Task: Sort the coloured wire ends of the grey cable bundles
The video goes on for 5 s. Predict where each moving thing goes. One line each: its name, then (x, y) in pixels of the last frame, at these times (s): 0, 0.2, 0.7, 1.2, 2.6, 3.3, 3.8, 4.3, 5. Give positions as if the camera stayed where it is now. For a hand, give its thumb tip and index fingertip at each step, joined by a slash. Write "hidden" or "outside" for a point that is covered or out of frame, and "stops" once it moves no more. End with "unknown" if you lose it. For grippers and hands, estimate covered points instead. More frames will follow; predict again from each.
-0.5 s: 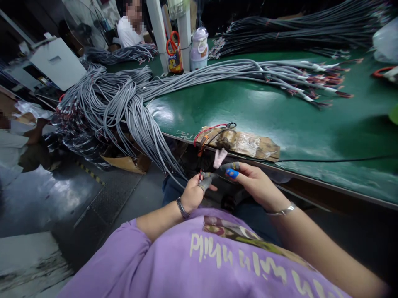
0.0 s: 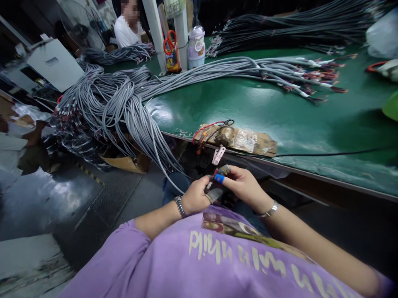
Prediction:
grey cable with coloured wire ends: (172, 183) (171, 182) (169, 185) (170, 182) (171, 180) (172, 179) (174, 175) stops
left hand: (223, 195)/(220, 185) (219, 184)/(217, 189) (218, 183)/(213, 187) (214, 178)/(211, 186) (210, 177)/(210, 186) (211, 177)/(213, 185) (212, 171)/(214, 178) stops
right hand: (214, 177)/(217, 179) (216, 177)/(219, 179) (212, 179)/(216, 179) (213, 175)/(215, 179) (225, 162)/(222, 172) (230, 152)/(220, 162) (227, 146)/(216, 160) (225, 143)/(215, 154) (225, 144)/(214, 156)

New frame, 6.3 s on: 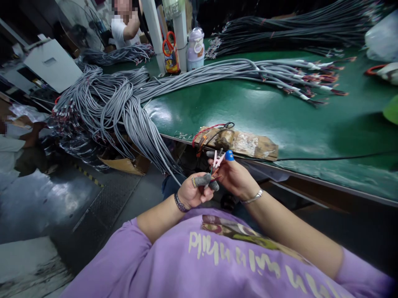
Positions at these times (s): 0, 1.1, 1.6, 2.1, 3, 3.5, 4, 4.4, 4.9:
grey cable with coloured wire ends: (174, 178) (174, 181) (169, 184) stops
left hand: (210, 178)/(213, 182) (214, 181)/(215, 190) (211, 180)/(210, 184) (212, 175)/(207, 183) (210, 181)/(206, 188) (214, 190)/(208, 193) (217, 185)/(212, 191) stops
right hand: (226, 149)/(214, 161) (229, 149)/(215, 161) (222, 149)/(216, 159) (222, 149)/(215, 156) (231, 153)/(214, 166) (211, 181)/(215, 181) (214, 179)/(212, 177) (213, 178)/(212, 177) (211, 177)/(211, 177)

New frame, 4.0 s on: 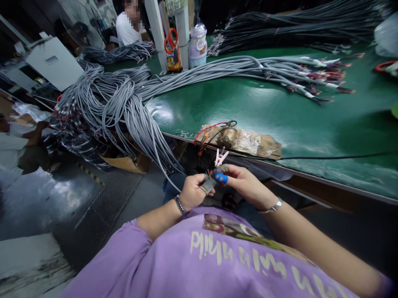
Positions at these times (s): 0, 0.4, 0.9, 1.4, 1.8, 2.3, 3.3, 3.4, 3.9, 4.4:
left hand: (219, 184)/(213, 189) (218, 181)/(212, 187) (217, 181)/(213, 188) (216, 179)/(212, 187) (219, 183)/(213, 189) (215, 178)/(215, 184) (222, 174)/(221, 181) (221, 173)/(220, 180) (217, 175)/(217, 182) (218, 174)/(216, 182)
right hand: (216, 177)/(213, 175) (215, 176)/(214, 176) (213, 175)/(212, 176) (212, 174)/(215, 177) (209, 174)/(212, 176) (231, 153)/(219, 164) (230, 143)/(217, 156) (232, 143)/(219, 156) (224, 149)/(216, 158) (229, 144)/(218, 155)

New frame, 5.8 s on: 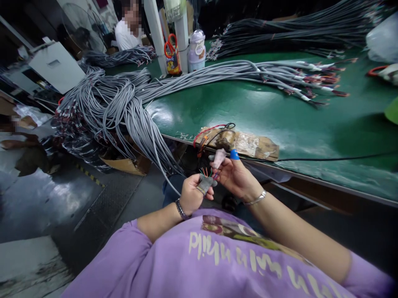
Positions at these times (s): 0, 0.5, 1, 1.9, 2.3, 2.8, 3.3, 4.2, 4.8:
left hand: (212, 179)/(212, 185) (221, 185)/(214, 190) (219, 183)/(213, 190) (214, 181)/(210, 189) (213, 179)/(210, 187) (213, 180)/(212, 185) (219, 174)/(217, 180) (216, 173)/(214, 180) (220, 174)/(216, 182)
right hand: (231, 148)/(216, 160) (213, 179)/(214, 179) (212, 178)/(212, 176) (212, 177)/(215, 180) (211, 174)/(215, 178) (226, 163)/(227, 169) (226, 147)/(214, 158) stops

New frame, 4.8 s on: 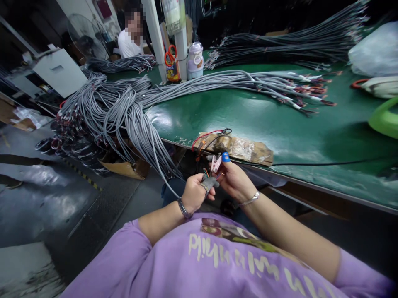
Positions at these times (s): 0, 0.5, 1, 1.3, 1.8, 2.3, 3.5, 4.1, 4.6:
left hand: (217, 178)/(214, 185) (213, 180)/(211, 186) (209, 181)/(208, 187) (213, 179)/(212, 185) (217, 179)/(215, 187) (213, 183)/(213, 189) (213, 185)/(211, 193) (218, 188)/(213, 194) (211, 182)/(209, 189)
right hand: (223, 152)/(215, 162) (222, 151)/(215, 160) (219, 156)/(214, 164) (219, 154)/(214, 162) (220, 156)/(215, 161) (218, 155)/(213, 163) (215, 181)/(215, 182) stops

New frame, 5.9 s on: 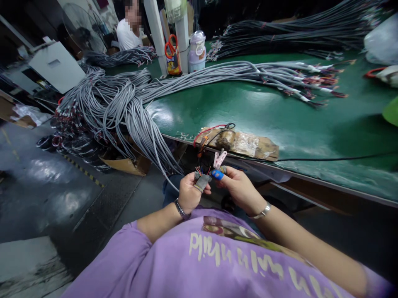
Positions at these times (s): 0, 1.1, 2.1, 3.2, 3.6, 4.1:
left hand: (208, 176)/(207, 181) (223, 175)/(220, 181) (215, 173)/(213, 179) (215, 180)/(213, 186) (215, 173)/(211, 179) (217, 175)/(212, 181)
right hand: (211, 173)/(216, 178) (224, 147)/(217, 158) (224, 149)/(216, 156) (224, 171)/(222, 176) (223, 149)/(214, 159) (223, 148)/(216, 158)

